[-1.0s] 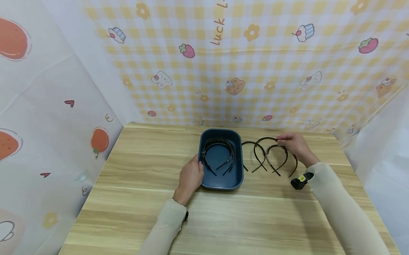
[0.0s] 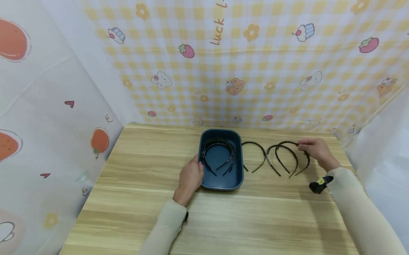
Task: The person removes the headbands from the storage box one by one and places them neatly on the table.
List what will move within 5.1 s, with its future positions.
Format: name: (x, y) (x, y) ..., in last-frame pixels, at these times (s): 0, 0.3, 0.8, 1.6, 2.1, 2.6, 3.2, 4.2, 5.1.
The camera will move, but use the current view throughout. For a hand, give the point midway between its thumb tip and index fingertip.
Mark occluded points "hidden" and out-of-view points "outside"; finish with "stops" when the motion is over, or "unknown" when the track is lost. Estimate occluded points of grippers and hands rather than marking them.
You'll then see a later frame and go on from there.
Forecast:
plain black headband: (293, 157) (299, 158) (312, 160) (318, 164) (315, 165) stops
right hand: (298, 145) (304, 146) (317, 149) (323, 152) (320, 153) (320, 151) (316, 143) (272, 139) (250, 143)

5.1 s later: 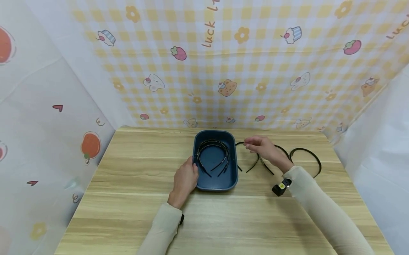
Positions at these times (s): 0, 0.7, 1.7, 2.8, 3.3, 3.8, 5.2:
thin black wavy headband: (212, 157) (212, 157) (212, 157) (210, 154) (209, 155) (209, 154) (210, 146)
right hand: (244, 143) (228, 146) (217, 147) (218, 146) (217, 149) (218, 148) (222, 141)

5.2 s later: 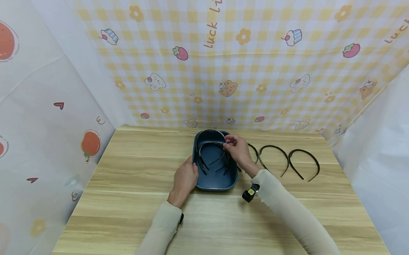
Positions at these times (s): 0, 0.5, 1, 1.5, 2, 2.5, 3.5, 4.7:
thin black wavy headband: (210, 146) (213, 140) (224, 143) (238, 152) (249, 162) (255, 172) (251, 190) (250, 192)
right hand: (222, 141) (226, 137) (239, 137) (252, 145) (264, 154) (269, 164) (263, 182) (261, 178)

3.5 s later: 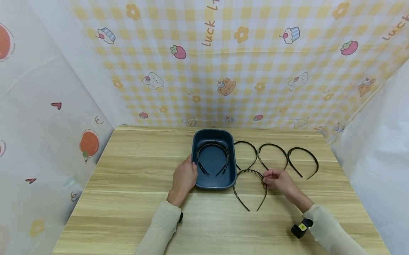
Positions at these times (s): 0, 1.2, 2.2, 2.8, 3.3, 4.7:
right hand: (262, 180) (261, 176) (231, 151) (221, 150) (217, 147) (213, 148)

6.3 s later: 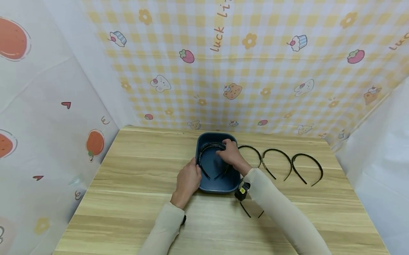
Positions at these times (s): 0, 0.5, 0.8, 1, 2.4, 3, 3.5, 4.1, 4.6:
black toothed headband: (214, 159) (212, 157) (213, 157) (213, 157) (215, 150) (215, 146) (215, 143) (219, 146) (230, 151)
thin black headband: (214, 161) (212, 159) (213, 159) (213, 160) (215, 152) (214, 157) (215, 165) stops
right hand: (217, 147) (220, 146) (222, 146) (221, 147) (227, 145) (229, 140) (230, 140) (233, 141) (242, 145)

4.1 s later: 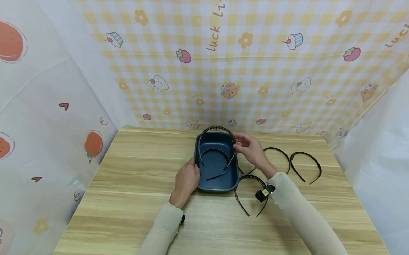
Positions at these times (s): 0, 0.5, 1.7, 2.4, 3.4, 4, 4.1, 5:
black toothed headband: (217, 145) (227, 150) (255, 164) (270, 176) (287, 192) (289, 195) stops
right hand: (231, 140) (240, 144) (269, 160) (284, 170) (300, 186) (303, 190) stops

